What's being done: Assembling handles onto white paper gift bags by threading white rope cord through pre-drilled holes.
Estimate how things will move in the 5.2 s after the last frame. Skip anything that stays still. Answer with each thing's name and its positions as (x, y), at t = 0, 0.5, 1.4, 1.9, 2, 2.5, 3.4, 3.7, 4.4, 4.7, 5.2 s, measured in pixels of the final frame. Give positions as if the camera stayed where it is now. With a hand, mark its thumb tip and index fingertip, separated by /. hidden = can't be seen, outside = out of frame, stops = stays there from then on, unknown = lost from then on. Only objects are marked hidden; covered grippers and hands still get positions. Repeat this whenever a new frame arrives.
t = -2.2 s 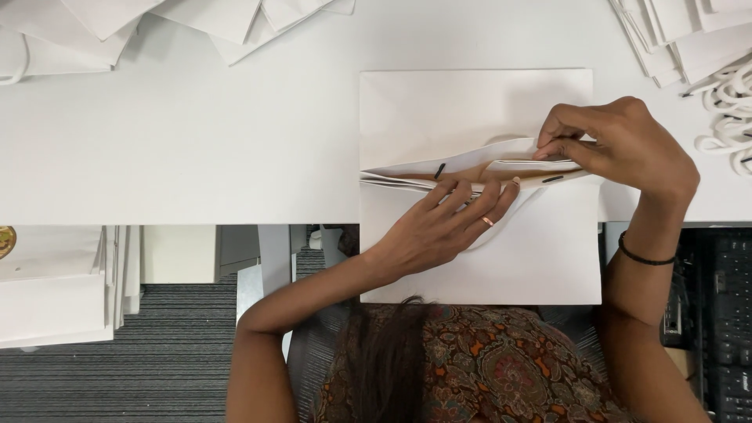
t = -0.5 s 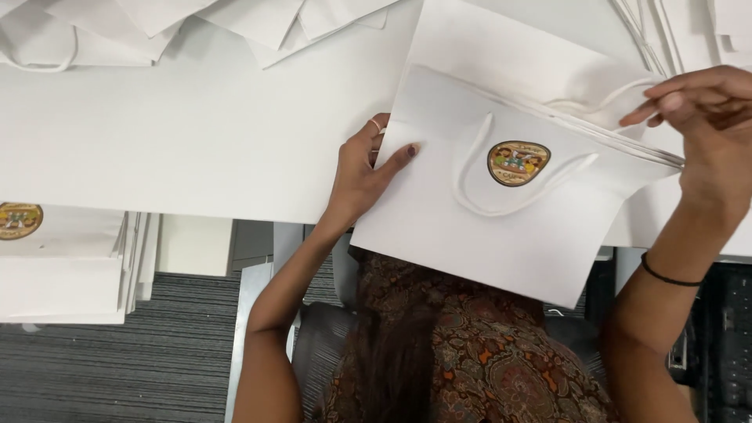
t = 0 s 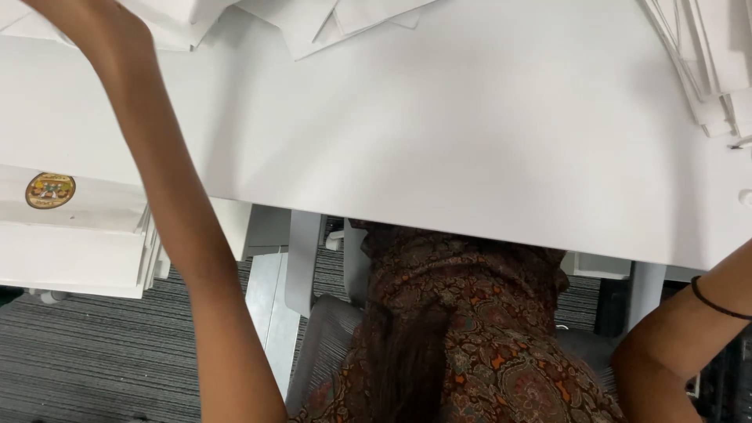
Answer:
white paper gift bag with round logo: (159, 14) outside hidden hidden hidden hidden hidden hidden hidden hidden hidden
white paper gift bag with round logo: hidden hidden hidden (502, 174) (506, 177) (509, 181) (510, 188) (511, 187) (514, 186) stops
white rope cord with black tips: hidden hidden hidden hidden hidden hidden (469, 211) (471, 213) (485, 216) (487, 216) (504, 220)
left hand: outside outside (434, 165)/(443, 165) (420, 143)/(424, 132) (431, 153)/(433, 138) (445, 164)/(449, 143) (450, 170)/(449, 157) (452, 173)/(456, 162) (452, 182)/(466, 169) (447, 184)/(468, 172) (446, 184)/(466, 169)

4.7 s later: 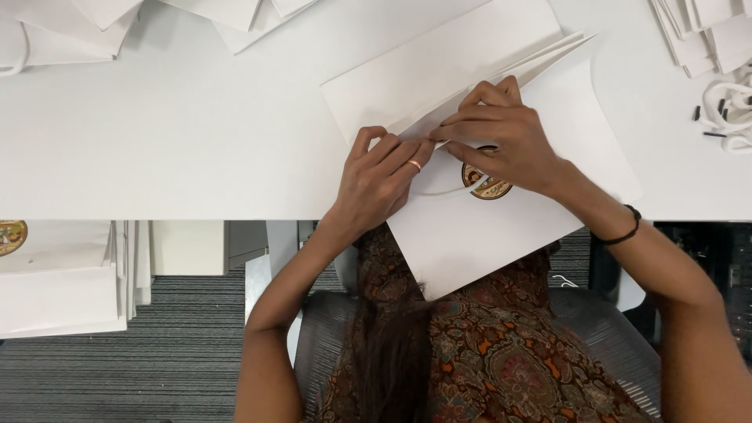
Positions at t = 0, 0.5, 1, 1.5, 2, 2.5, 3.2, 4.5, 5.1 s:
white rope cord with black tips: (452, 190) (467, 194) (455, 194) (590, 96) (501, 135) (504, 158) (509, 166) (515, 175) (515, 175)
left hand: (408, 159)/(428, 144) (407, 160)/(425, 141) (405, 152)/(413, 130) (408, 152)/(415, 132) (406, 155)/(414, 134) (399, 158)/(420, 137) (423, 177)/(430, 163) (412, 166)/(426, 146) (420, 159)/(411, 124)
right hand: (443, 150)/(434, 133) (481, 99)/(476, 82) (515, 128)/(514, 117) (684, 69)/(683, 57) (601, 80)/(600, 72) (525, 95)/(535, 84) (522, 102)/(536, 79) (579, 72)/(577, 83) (699, 119)/(697, 114)

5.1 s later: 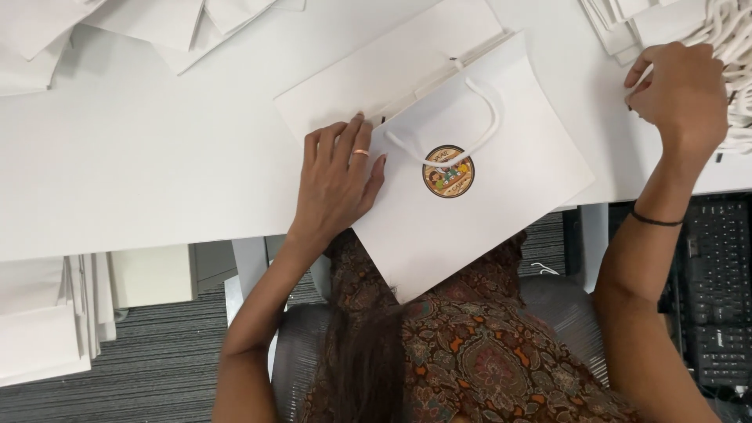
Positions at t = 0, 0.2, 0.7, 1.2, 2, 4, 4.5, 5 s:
white rope cord with black tips: hidden hidden (604, 39) (532, 76) (536, 75) hidden hidden (448, 71)
left hand: (378, 156)/(363, 122) (377, 162)/(380, 134) (389, 187)/(398, 154) (386, 192)/(410, 169) (395, 186)/(408, 164) (393, 183)/(403, 163) (387, 185)/(404, 162) (384, 189)/(404, 164)
right hand: (640, 98)/(637, 93) (629, 86)/(630, 73) (599, 36)/(594, 27) (407, 127)/(396, 128) (426, 134)/(400, 135) unknown

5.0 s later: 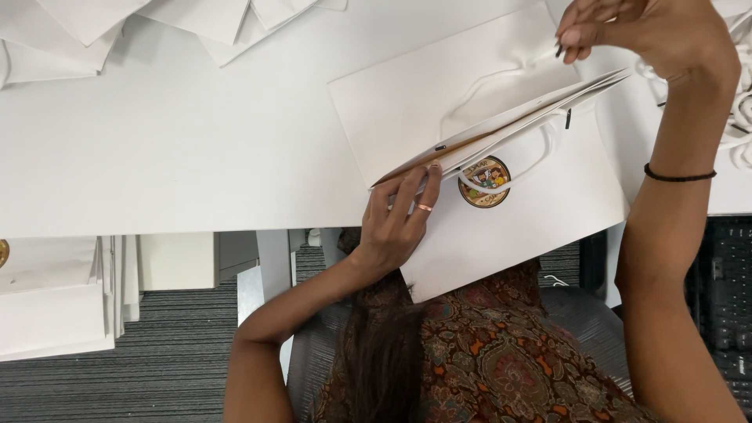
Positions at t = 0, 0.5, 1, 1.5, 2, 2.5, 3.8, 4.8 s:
white paper gift bag with round logo: (479, 155) (478, 157) (445, 172) (447, 185) (445, 189) (446, 189) (442, 182) (438, 181)
white rope cord with black tips: (484, 80) (482, 78) (481, 101) (482, 117) (471, 113) (520, 131) (486, 134) (508, 149)
left hand: (412, 190)/(435, 167) (411, 190)/(434, 167) (372, 162)/(385, 155) (381, 205)/(387, 206) (433, 202)/(436, 181) (449, 214)/(472, 192) (445, 194)/(458, 181) (465, 178)/(472, 162)
right hand: (565, 29)/(568, 28) (544, 92)/(533, 83) (531, 135)/(511, 123) (521, 140)/(505, 130) (497, 148)/(488, 141) (521, 124)/(523, 115) (531, 142)/(519, 136) (521, 163)/(510, 146)

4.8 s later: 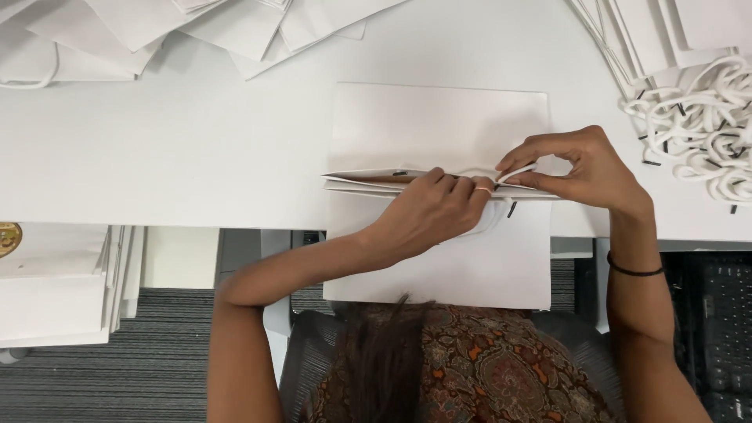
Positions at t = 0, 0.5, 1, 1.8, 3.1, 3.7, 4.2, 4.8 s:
white paper gift bag with round logo: (441, 197) (459, 198) (465, 198) (465, 196) (458, 197) (461, 205) (489, 203) (401, 87)
white rope cord with black tips: (482, 228) (482, 228) (482, 228) (482, 228) (482, 228) (493, 274) (485, 243) (443, 72)
white rope cord with black tips: (505, 172) (529, 164) (527, 169) (557, 141) (537, 136) (537, 136) (537, 136) hidden
left hand: (466, 196)/(472, 181) (512, 187)/(514, 187) (512, 201)/(527, 210) (493, 210)/(516, 190) (468, 203)/(500, 175) (413, 139)/(380, 95) (411, 149)/(379, 156) (233, 93)/(232, 71)
right hand: (517, 185)/(507, 169) (513, 171)/(510, 163) (506, 169)/(500, 164) (574, 124)/(575, 139) (514, 213)/(535, 211) (506, 275)/(518, 270) (514, 238)/(564, 239) (554, 210)/(581, 191)

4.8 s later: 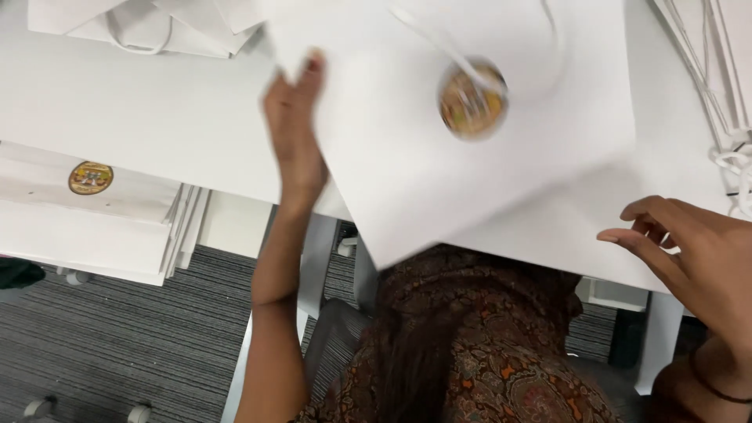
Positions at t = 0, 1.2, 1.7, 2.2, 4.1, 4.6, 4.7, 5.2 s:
white paper gift bag with round logo: hidden hidden hidden hidden (505, 173) (485, 180) (479, 178) (521, 198)
white rope cord with black tips: hidden hidden hidden hidden (631, 229) (609, 204) (634, 208) (634, 208)
left hand: (311, 83)/(311, 64) (476, 209)/(471, 199) (476, 208)/(473, 195) (459, 215)/(456, 211) (425, 191)/(407, 126) (415, 202)/(436, 95) (434, 178)/(432, 87) (457, 174)/(458, 132)
right hand: (599, 242)/(629, 228) (747, 113)/outside outside outside unknown

